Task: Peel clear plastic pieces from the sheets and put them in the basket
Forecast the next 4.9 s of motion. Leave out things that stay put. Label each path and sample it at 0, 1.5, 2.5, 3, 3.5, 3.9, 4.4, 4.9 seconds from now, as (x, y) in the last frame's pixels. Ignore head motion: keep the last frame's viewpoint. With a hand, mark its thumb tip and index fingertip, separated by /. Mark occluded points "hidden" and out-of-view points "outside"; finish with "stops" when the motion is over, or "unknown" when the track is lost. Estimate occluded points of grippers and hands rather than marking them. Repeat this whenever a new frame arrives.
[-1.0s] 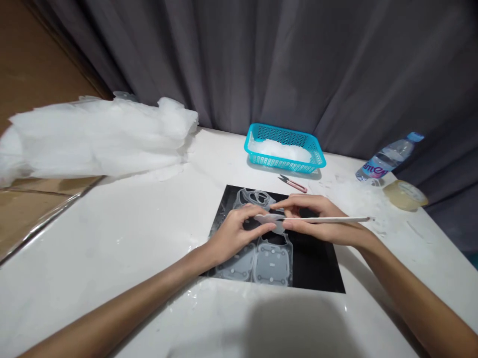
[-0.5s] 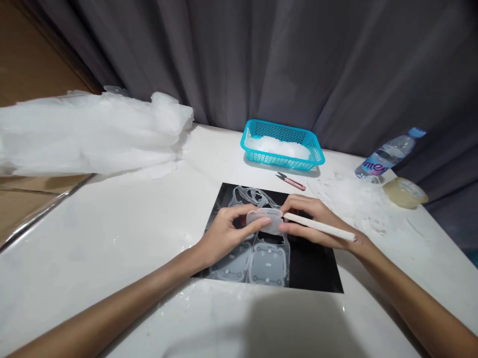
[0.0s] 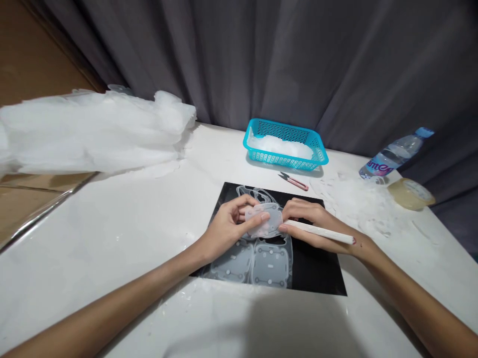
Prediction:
clear plastic piece: (264, 220) (256, 211) (252, 223) (254, 226) (256, 225) (287, 123) hidden hidden
white pen-shaped craft knife: (319, 231) (304, 226) (312, 230) (302, 230) (298, 231) (296, 233) (304, 232) (283, 245)
left hand: (269, 216)/(263, 213) (267, 207)/(259, 210) (266, 209)/(262, 217) (267, 212)/(263, 220) (266, 208)/(262, 219) (288, 124)/(282, 125) (246, 250)/(257, 217) (251, 258)/(260, 210)
right hand: (282, 229)/(283, 232) (271, 213)/(271, 220) (283, 210)/(276, 212) (284, 210)/(277, 210) (282, 210)/(275, 211) (280, 207)/(274, 209) (282, 210)/(274, 206) (254, 243)/(252, 242)

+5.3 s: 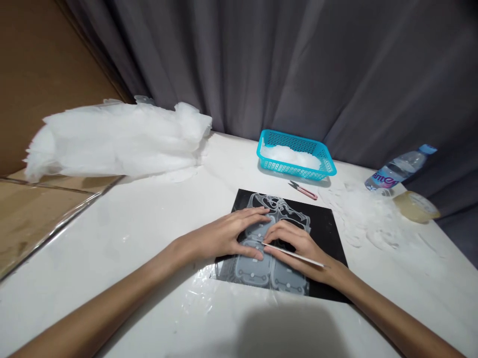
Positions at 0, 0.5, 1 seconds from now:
white pen-shaped craft knife: (294, 255) (303, 275) (292, 275)
right hand: (270, 250)/(266, 249) (271, 250)/(272, 257) (265, 249)/(261, 246)

